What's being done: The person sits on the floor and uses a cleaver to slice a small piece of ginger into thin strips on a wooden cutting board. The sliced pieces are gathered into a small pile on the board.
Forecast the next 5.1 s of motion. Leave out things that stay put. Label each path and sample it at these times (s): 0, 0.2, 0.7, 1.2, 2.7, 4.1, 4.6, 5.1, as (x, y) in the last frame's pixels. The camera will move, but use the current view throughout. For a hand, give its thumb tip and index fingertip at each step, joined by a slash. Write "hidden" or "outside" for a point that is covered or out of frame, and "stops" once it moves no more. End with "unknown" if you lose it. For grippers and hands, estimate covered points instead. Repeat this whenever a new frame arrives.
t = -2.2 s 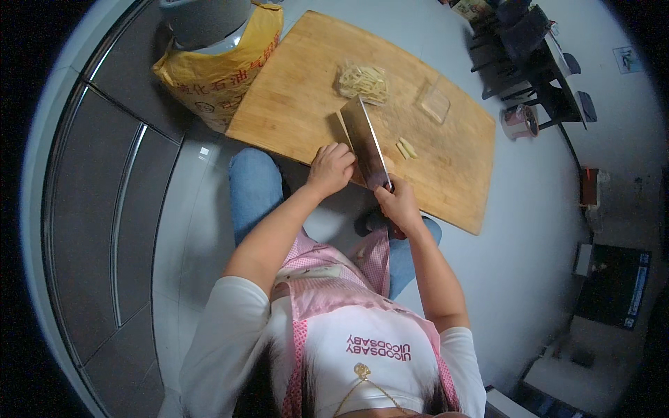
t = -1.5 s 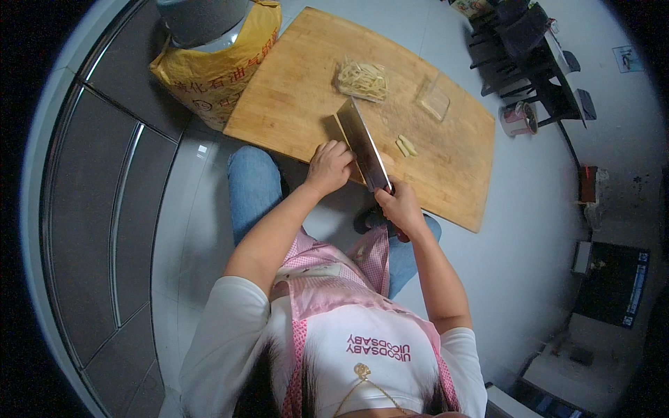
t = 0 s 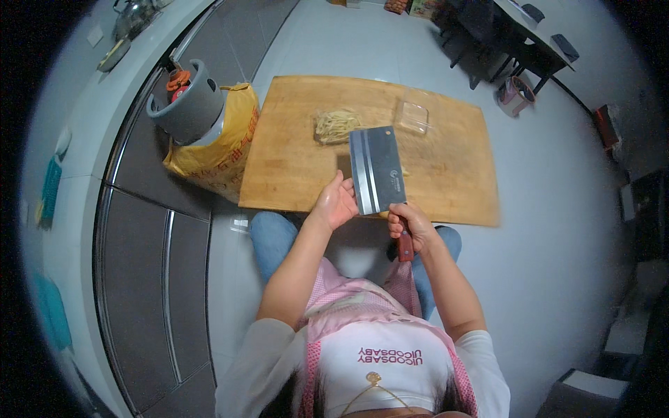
steel cleaver with red wooden handle: (378, 172) (384, 174) (391, 173) (403, 176) (403, 188) (443, 208) stops
small bunch of thin ginger strips: hidden (355, 182) (357, 182) (344, 174) hidden (358, 193) stops
left hand: (338, 170)/(366, 177) (341, 171)/(364, 176) (344, 168)/(359, 173) (332, 158)/(345, 164) (358, 152)/(382, 166) (348, 96)/(351, 95) (449, 380)/(477, 367) (406, 257)/(420, 245)
right hand: (391, 205)/(395, 210) (395, 207)/(399, 211) (400, 207)/(403, 213) (410, 207)/(412, 214) (410, 226)/(411, 232) (440, 243)/(438, 253) stops

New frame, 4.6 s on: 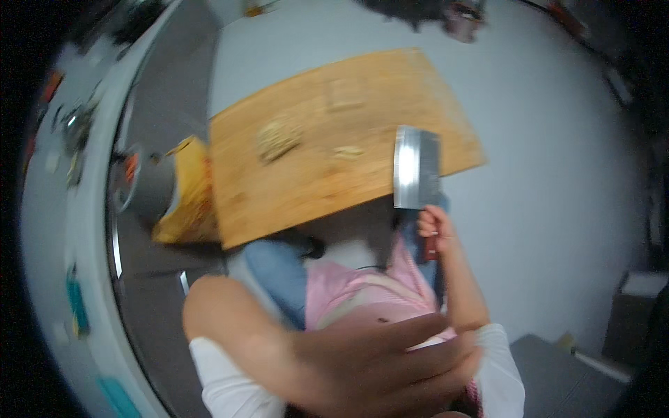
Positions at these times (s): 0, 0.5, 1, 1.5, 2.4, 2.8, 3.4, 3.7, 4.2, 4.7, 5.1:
small bunch of thin ginger strips: (318, 195) (318, 195) (318, 195) (321, 198) (322, 197) (324, 195) (322, 206) stops
left hand: (421, 399)/(455, 380) (320, 274)/(332, 255) (311, 183)/(307, 187) (323, 178)/(321, 181) (306, 200)/(301, 201) (318, 188)/(323, 185) (321, 213)/(319, 198) (325, 220)/(320, 201) (324, 219)/(320, 204) (319, 215)/(307, 205) (316, 216)/(309, 213)

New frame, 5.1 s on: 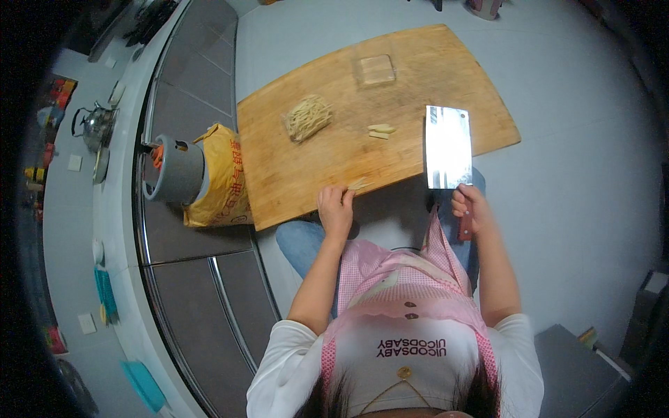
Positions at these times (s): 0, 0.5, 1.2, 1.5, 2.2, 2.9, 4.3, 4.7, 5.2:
small bunch of thin ginger strips: (356, 185) (360, 187) (357, 186) (356, 185) (355, 188) (328, 178) (307, 113) hidden hidden
left hand: (351, 193)/(344, 190) (366, 190)/(353, 175) (360, 179)/(353, 165) (345, 189)/(343, 177) (356, 200)/(364, 188) (334, 178)/(332, 173) (300, 119)/(300, 117) (376, 172)/(362, 148) (379, 146)/(377, 133)

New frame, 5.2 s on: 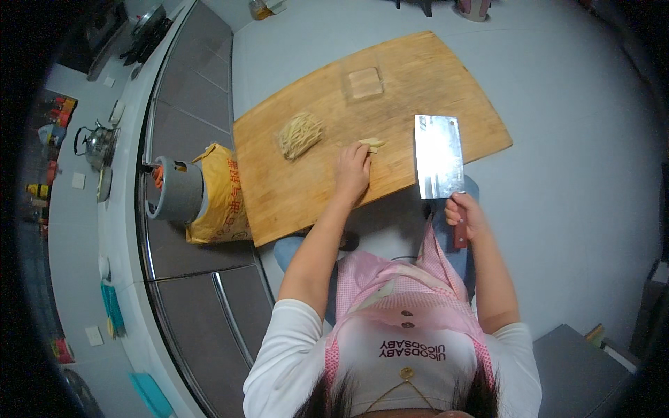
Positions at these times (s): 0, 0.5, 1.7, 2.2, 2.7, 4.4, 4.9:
steel cleaver with red wooden handle: (440, 158) (437, 159) (440, 157) (440, 157) (440, 157) (351, 189) (352, 190)
short pale ginger slab: (370, 149) (358, 164) (350, 186) (352, 190) (352, 193) hidden hidden
left hand: (370, 160)/(367, 147) (360, 168)/(358, 162) (349, 192)/(345, 189) (347, 187)/(349, 177) (353, 192)/(351, 188) (354, 205)/(353, 196) (353, 208)/(353, 199)
right hand: (454, 194)/(456, 201) (452, 194)/(454, 201) (455, 193)/(457, 200) (455, 193)/(457, 200) (455, 193)/(458, 199) (389, 224)/(388, 213) (392, 224)/(391, 214)

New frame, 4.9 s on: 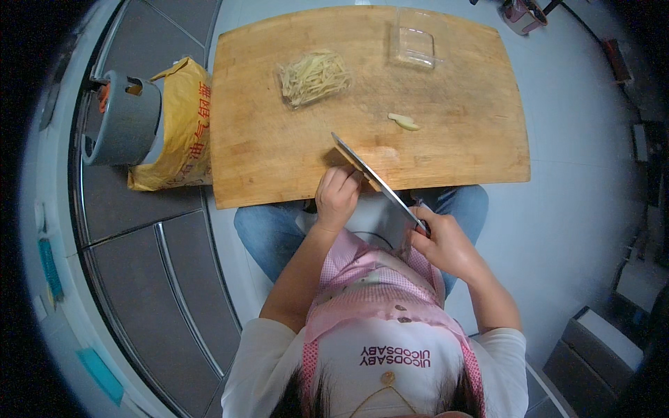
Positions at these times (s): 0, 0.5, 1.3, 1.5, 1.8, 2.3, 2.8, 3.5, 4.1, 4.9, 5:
steel cleaver with red wooden handle: (371, 175) (371, 175) (370, 172) (367, 170) (364, 166) (361, 164) (385, 153) (398, 174) (419, 174) (430, 178) (429, 178)
left hand: (352, 185)/(356, 177) (353, 184)/(357, 175) (354, 183)/(359, 175) (354, 184)/(358, 175) (354, 185)/(358, 176) (355, 183)/(359, 174) (344, 177)/(344, 171) (334, 166)/(367, 166) (352, 180)/(354, 170) (356, 173)/(357, 162) (355, 177)/(355, 162)
right hand: (413, 234)/(410, 218) (413, 232)/(411, 217) (412, 229)/(413, 222) (410, 226)/(412, 220) (406, 223)/(408, 213) (401, 219)/(397, 203) (409, 213)/(406, 205) (419, 227)/(422, 230) (434, 224)/(436, 228) (442, 228)/(442, 231) (440, 228)/(441, 231)

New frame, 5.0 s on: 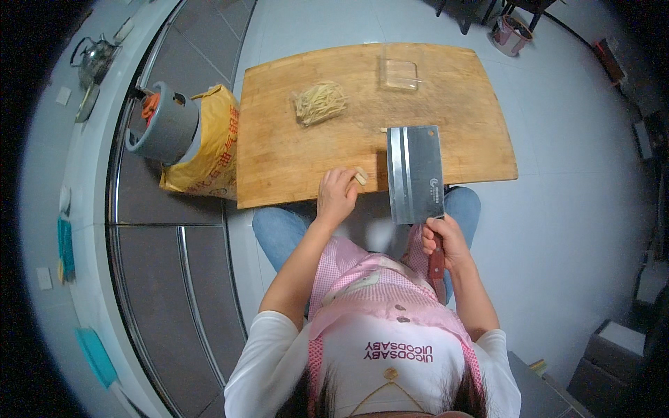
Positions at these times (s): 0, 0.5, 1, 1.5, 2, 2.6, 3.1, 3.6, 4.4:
steel cleaver with red wooden handle: (415, 176) (410, 175) (412, 176) (412, 176) (406, 170) (376, 171) (373, 172) (372, 174) (381, 168)
right hand: (430, 218)/(431, 223) (425, 219)/(427, 222) (426, 219)/(428, 222) (427, 220)/(429, 222) (421, 217)/(422, 218) (408, 213)/(405, 204) (405, 214)/(404, 206) (407, 215)/(405, 206) (409, 210)/(407, 201)

